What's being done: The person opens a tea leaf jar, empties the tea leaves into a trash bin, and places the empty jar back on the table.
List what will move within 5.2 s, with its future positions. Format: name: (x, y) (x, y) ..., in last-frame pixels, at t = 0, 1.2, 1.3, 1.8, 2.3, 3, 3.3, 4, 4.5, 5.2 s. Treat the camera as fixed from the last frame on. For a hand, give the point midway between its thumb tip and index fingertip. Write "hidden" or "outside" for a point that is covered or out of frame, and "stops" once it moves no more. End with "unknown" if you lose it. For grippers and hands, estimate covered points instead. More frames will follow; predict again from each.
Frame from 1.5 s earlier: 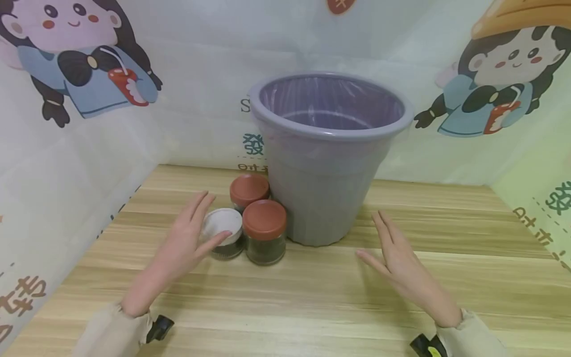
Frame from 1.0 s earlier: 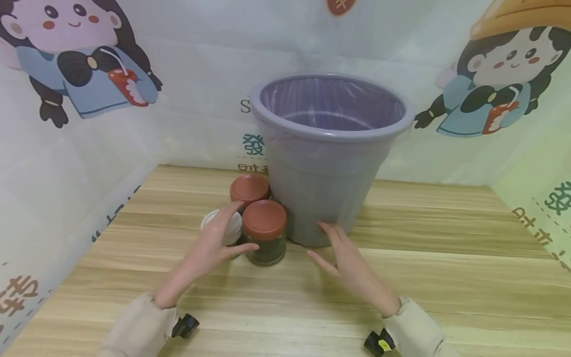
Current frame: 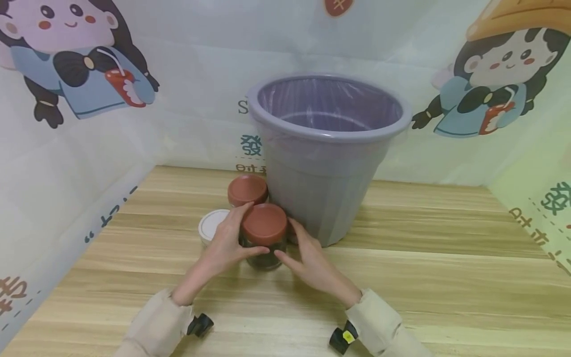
clear glass tea jar: (265, 250) (290, 271) (290, 272) (297, 275) stops
red-brown jar lid: (265, 223) (291, 244) (293, 245) (300, 250) (300, 249) (303, 248) stops
left hand: (256, 222) (280, 243) (282, 244) (290, 251) (294, 253) stops
right hand: (275, 230) (287, 240) (289, 241) stops

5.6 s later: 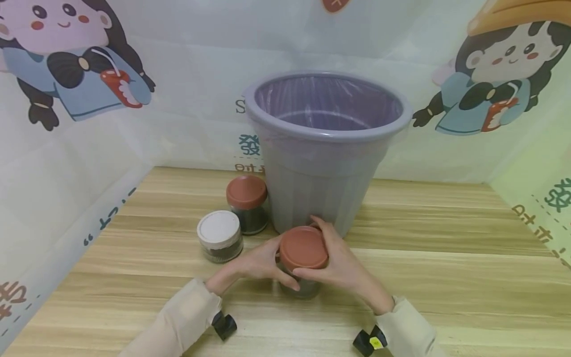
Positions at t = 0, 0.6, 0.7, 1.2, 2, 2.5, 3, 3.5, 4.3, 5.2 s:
clear glass tea jar: (301, 277) (301, 276) (301, 276) (301, 277) (301, 276) (302, 276) (301, 276) (302, 276) (303, 265) (304, 264)
red-brown jar lid: (303, 249) (302, 249) (303, 249) (305, 249) (303, 248) (305, 248) (301, 248) (304, 248) (340, 247) (368, 247)
right hand: (294, 238) (290, 243) (291, 243) (293, 243) (291, 243) (294, 242) (291, 243) (293, 241) (324, 241) (355, 243)

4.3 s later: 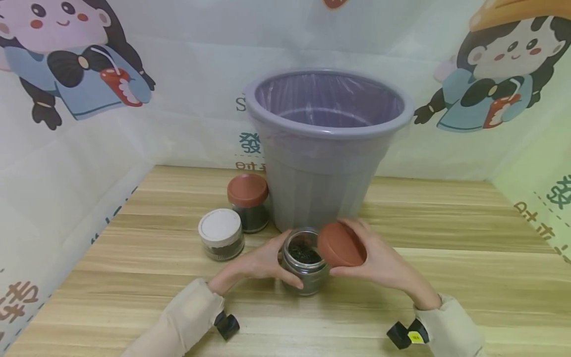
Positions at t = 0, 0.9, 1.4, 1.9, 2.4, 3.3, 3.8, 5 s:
clear glass tea jar: (304, 263) (306, 262) (306, 262) (306, 263) (306, 262) (277, 246) (237, 196) (231, 61)
red-brown jar lid: (341, 245) (370, 245) (366, 241) (362, 237) (361, 237) (366, 240) stops
left hand: (298, 253) (298, 253) (298, 253) (298, 255) (298, 258) (273, 242) (237, 194) (225, 74)
right hand: (325, 239) (356, 241) (354, 235) (349, 232) (349, 230) (369, 205) (393, 158) (382, 96)

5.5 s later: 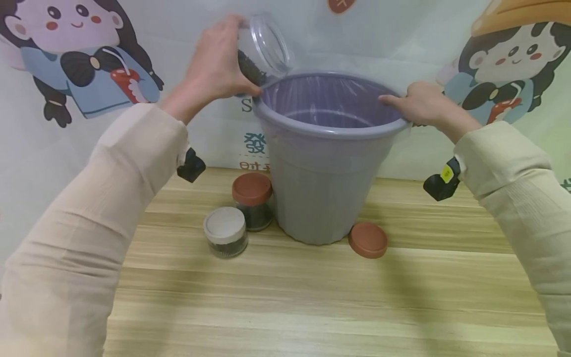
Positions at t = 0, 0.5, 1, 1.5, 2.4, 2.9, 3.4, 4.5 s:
clear glass tea jar: (257, 52) (269, 52) (280, 52) (288, 47) (294, 49) (295, 49) (296, 48) (309, 56)
left hand: (249, 65) (258, 60) (268, 57) (276, 41) (277, 40) (280, 38) (284, 40) (309, 39)

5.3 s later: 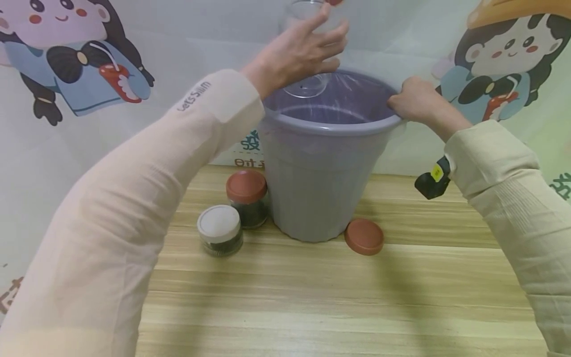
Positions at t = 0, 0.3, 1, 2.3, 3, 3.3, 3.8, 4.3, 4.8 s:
clear glass tea jar: (305, 52) (306, 47) (309, 68) (300, 66) (298, 67) (290, 55) (263, 42) (215, 52) (195, 107)
left hand: (304, 52) (297, 53) (308, 61) (292, 77) (294, 53) (280, 58) (257, 53) (218, 63) (201, 111)

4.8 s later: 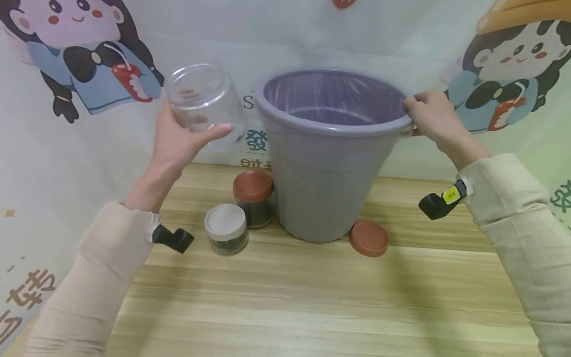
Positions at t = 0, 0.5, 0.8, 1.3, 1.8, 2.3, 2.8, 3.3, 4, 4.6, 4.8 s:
clear glass tea jar: (207, 107) (242, 185) (274, 223) (310, 252) (329, 256) (346, 255) (362, 247) (369, 241) (376, 236) stops
left hand: (213, 110) (241, 183) (272, 220) (302, 244) (319, 251) (333, 251) (345, 249) (353, 247) (360, 242) (358, 242) (352, 245)

